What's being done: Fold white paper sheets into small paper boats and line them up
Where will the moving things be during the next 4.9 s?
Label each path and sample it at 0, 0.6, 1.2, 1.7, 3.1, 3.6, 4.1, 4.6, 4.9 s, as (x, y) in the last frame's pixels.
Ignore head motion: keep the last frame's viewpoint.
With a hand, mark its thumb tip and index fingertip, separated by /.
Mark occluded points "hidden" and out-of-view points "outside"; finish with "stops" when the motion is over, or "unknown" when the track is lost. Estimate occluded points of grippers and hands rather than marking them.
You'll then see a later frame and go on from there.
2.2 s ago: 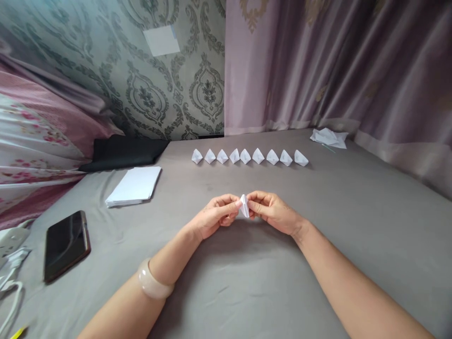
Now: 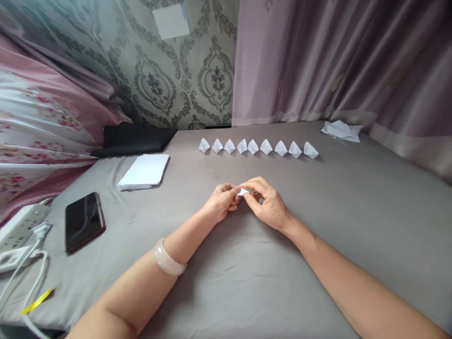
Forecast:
white folded paper boat: (243, 192) (250, 195) (250, 199) (249, 199) (250, 201) (252, 209) (250, 210) (251, 206) (250, 206)
left hand: (244, 187)/(239, 191) (249, 188)/(251, 190) (252, 198)/(256, 194) (253, 200)/(257, 195) (248, 203)/(254, 197) (242, 208)/(247, 211) (244, 217)/(249, 213) (247, 206)/(246, 210) (246, 207)/(247, 210)
right hand: (246, 194)/(240, 189) (251, 189)/(248, 195) (257, 193)/(248, 196) (259, 194)/(252, 201) (260, 197)/(254, 202) (265, 207)/(253, 209) (264, 213)/(254, 212) (259, 209)/(255, 213) (255, 206)/(255, 211)

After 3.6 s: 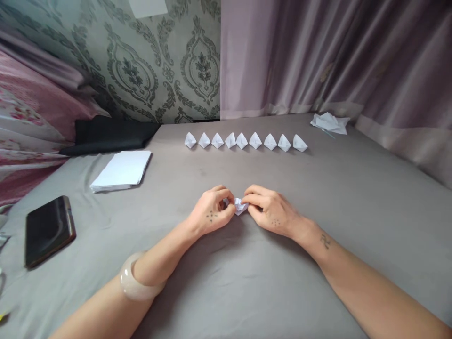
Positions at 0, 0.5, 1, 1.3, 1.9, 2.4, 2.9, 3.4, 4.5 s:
white folded paper boat: (239, 206) (238, 206) (239, 203) (238, 202) (238, 203) (242, 193) (238, 193) (240, 201) (239, 208)
left hand: (229, 205)/(234, 208) (231, 214)/(238, 210) (235, 202)/(234, 207) (234, 204)/(235, 207) (226, 207)/(230, 210) (232, 193)/(241, 191) (241, 187)/(240, 192) (238, 195)/(237, 201) (239, 198)/(239, 203)
right hand: (253, 203)/(242, 205) (253, 209)/(242, 209) (247, 206)/(244, 210) (244, 202)/(244, 208) (241, 201)/(240, 201) (247, 196)/(246, 200) (247, 194)/(246, 193) (241, 196)/(239, 204) (242, 196)/(242, 209)

